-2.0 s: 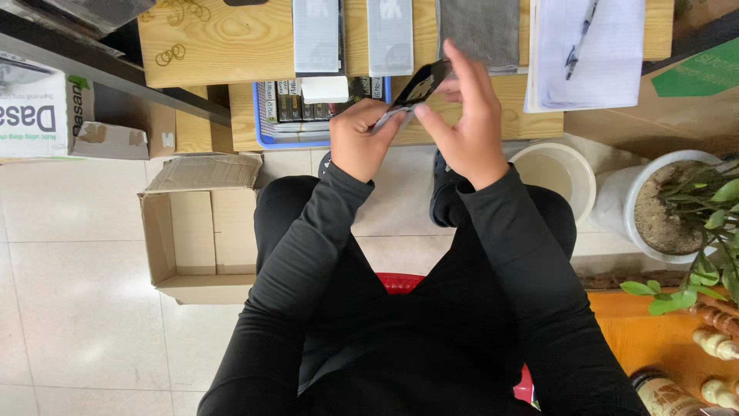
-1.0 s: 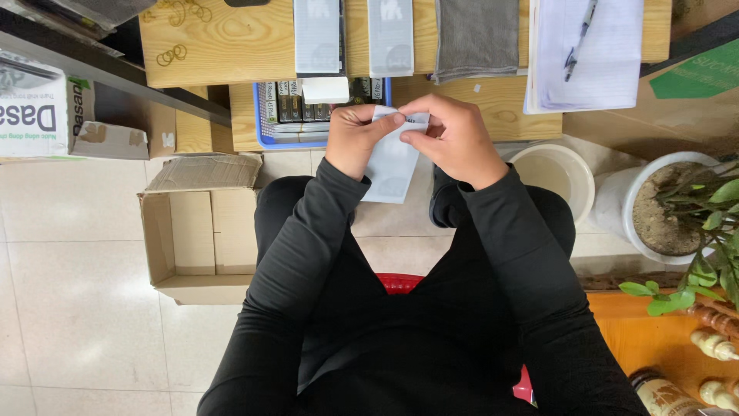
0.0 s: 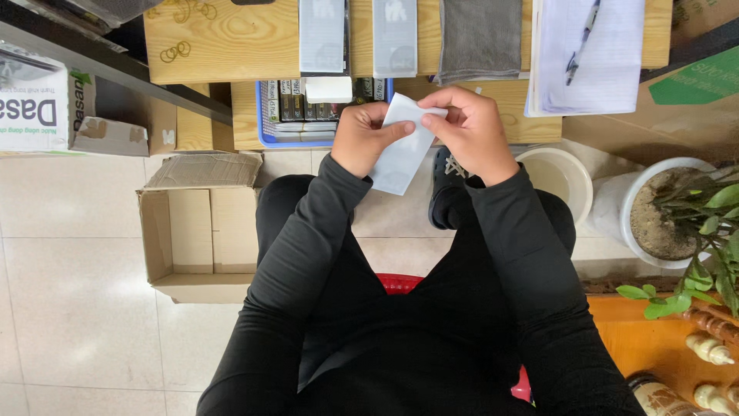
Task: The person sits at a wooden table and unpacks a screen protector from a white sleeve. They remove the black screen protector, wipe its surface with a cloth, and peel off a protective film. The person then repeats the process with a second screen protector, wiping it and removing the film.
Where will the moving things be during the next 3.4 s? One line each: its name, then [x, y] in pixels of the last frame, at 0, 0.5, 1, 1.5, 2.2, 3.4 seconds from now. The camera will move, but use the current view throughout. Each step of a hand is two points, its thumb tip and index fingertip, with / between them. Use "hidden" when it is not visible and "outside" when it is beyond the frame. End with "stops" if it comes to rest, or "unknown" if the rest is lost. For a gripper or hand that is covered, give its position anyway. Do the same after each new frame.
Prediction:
translucent white sleeve: [404, 144] [385, 123] [410, 97] [444, 126] [417, 153] [396, 27]
left hand: [420, 130]/[412, 124] [374, 87]/[372, 99] [381, 102]/[390, 120] [428, 133]/[411, 148] [407, 113]/[400, 140] [339, 44]/[303, 13]
right hand: [427, 121]/[422, 107] [387, 173]/[388, 176] [389, 138]/[393, 149] [465, 86]/[451, 99] [427, 95]/[436, 119] [410, 117]/[417, 144]

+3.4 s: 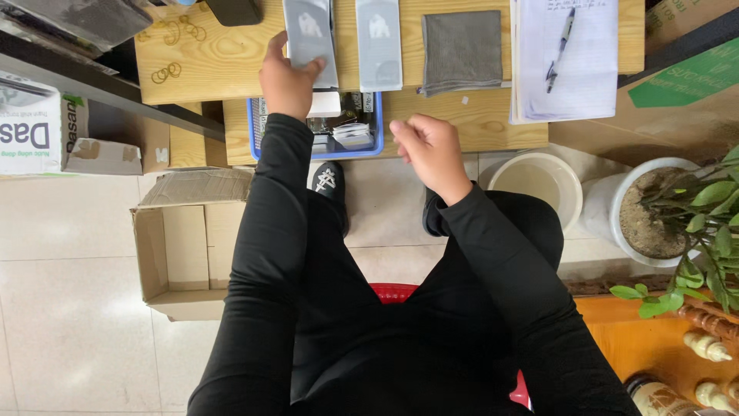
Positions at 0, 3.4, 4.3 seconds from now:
translucent white sleeve: [311, 40] [433, 60] [486, 45]
right hand: [396, 130]/[404, 155] [436, 103]/[463, 119] [512, 88]/[523, 102]

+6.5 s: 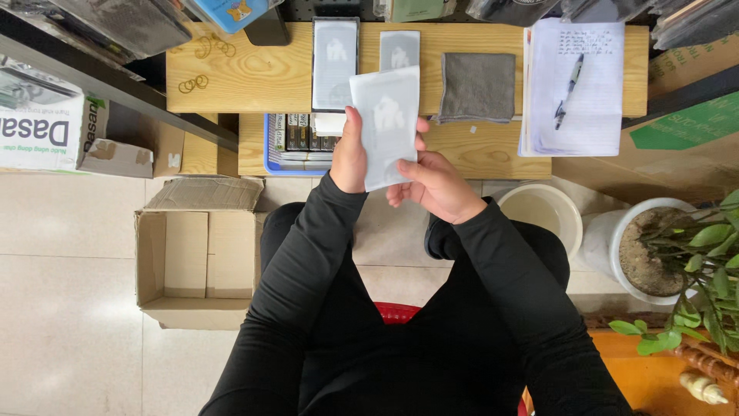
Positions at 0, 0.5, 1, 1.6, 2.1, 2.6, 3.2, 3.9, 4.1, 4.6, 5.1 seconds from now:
translucent white sleeve: [387, 127] [396, 128] [437, 181] [445, 195] [456, 216] [431, 223] [408, 216] [389, 207] [363, 190] [386, 206] [382, 199]
black screen protector: hidden [402, 68] [460, 131] [479, 133] [544, 124] [456, 166] [418, 159] [397, 144] [368, 127] [395, 143] [389, 137]
left hand: [341, 110]/[421, 119] [362, 106]/[424, 121] [422, 152]/[467, 185] [426, 163]/[480, 194] [448, 188]/[492, 212] [425, 159]/[478, 173] [391, 135]/[446, 142] [370, 120]/[408, 117] [334, 104]/[395, 109] [369, 118]/[414, 125] [359, 113]/[410, 117]
right hand: [397, 167]/[391, 180] [403, 175]/[397, 175] [478, 133]/[475, 138] [506, 112]/[468, 103] [613, 87]/[580, 79] [500, 99]/[468, 114] [480, 107]/[481, 125] [405, 190]/[390, 136] [374, 220]/[351, 176] [412, 188]/[387, 140] [415, 203]/[399, 146]

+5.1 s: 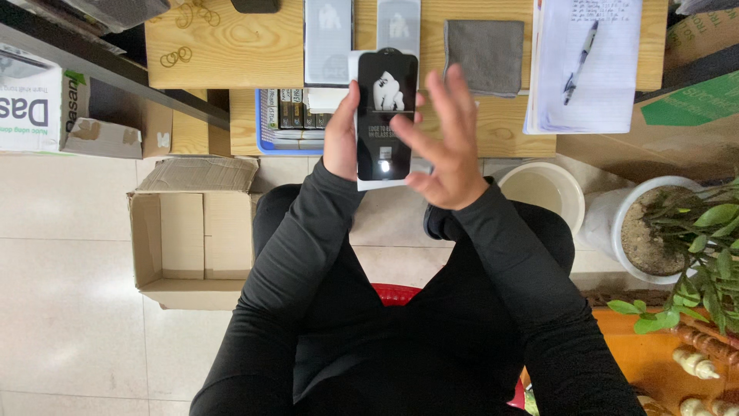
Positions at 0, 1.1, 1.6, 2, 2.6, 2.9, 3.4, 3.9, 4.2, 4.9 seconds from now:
translucent white sleeve: [379, 183] [386, 200] [360, 179] [383, 194] [389, 201] [385, 196] [371, 175] [380, 194] [383, 205] [395, 194]
black screen protector: [386, 116] [410, 138] [377, 106] [400, 132] [410, 139] [406, 134] [371, 106] [395, 126] [416, 147] [407, 130]
left hand: [353, 90]/[408, 94] [391, 110]/[424, 117] [343, 74]/[392, 79] [370, 101]/[404, 104] [396, 112]/[431, 100] [381, 108]/[434, 126] [334, 81]/[395, 88] [374, 105]/[409, 84] [400, 121]/[437, 162] [376, 111]/[430, 124]
right hand: [413, 188]/[396, 126] [445, 152]/[415, 96] [375, 217]/[345, 168] [403, 172]/[375, 119] [415, 157]/[407, 89] [436, 134]/[435, 70] [387, 199]/[370, 141] [392, 185]/[368, 136] [439, 151]/[420, 90] [448, 140]/[452, 69]

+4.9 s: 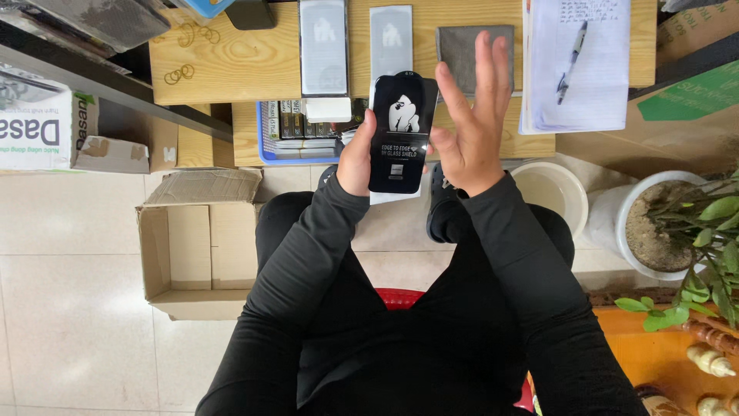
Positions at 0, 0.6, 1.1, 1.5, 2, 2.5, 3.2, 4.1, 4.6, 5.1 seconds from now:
translucent white sleeve: [393, 196] [391, 176] [363, 157] [366, 155] [363, 151] [360, 149] [363, 135] [395, 116] [371, 122] [389, 129]
black screen protector: [402, 133] [372, 119] [335, 98] [355, 104] [344, 101] [348, 100] [380, 121] [403, 141] [456, 130] [445, 135]
left hand: [370, 116]/[425, 127] [343, 97]/[408, 102] [302, 85]/[355, 69] [315, 85]/[321, 56] [300, 85]/[313, 54] [304, 87]/[316, 57] [371, 103]/[367, 60] [423, 142]/[406, 85] [378, 108]/[377, 67] [408, 125]/[406, 81]
right hand: [439, 141]/[440, 73] [415, 184]/[395, 119] [402, 217]/[365, 167] [395, 218]/[365, 164] [416, 190]/[390, 138] [410, 193]/[387, 143] [406, 193]/[374, 155] [414, 125]/[411, 89] [491, 106]/[441, 76] [483, 109]/[423, 95]

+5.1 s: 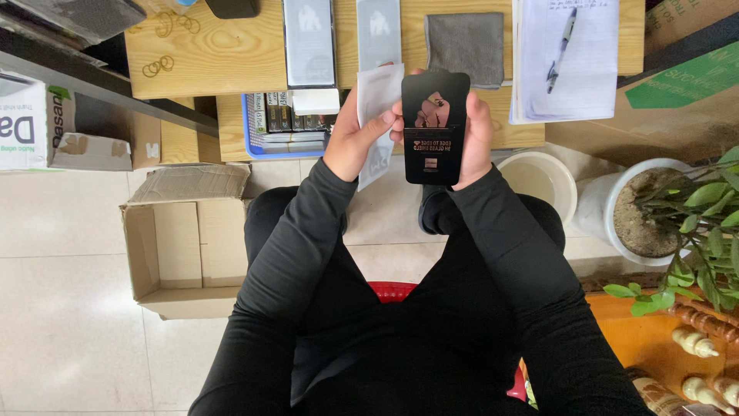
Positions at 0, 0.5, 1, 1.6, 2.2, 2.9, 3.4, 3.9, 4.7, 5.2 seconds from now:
translucent white sleeve: [378, 121] [379, 122] [371, 111] [369, 108] [371, 106] [388, 106] [388, 117] stops
black screen protector: [434, 127] [432, 124] [424, 119] [429, 124] [435, 129] [462, 111] [440, 119] [439, 123] [469, 82] [470, 81]
left hand: [397, 117]/[393, 72] [394, 112]/[396, 105] [385, 101]/[394, 99] [390, 107]/[390, 90] [370, 97]/[383, 101] [387, 112]/[378, 124] [386, 117]/[393, 116] [397, 117]/[400, 110] stops
right hand: [472, 100]/[412, 86] [470, 88]/[408, 97] [464, 84]/[395, 97] [470, 93]/[404, 95] [473, 102]/[416, 85] [508, 87]/[489, 35] [473, 97]/[468, 44] [462, 96]/[458, 46] [531, 64]/[513, 45] [519, 62]/[506, 57]

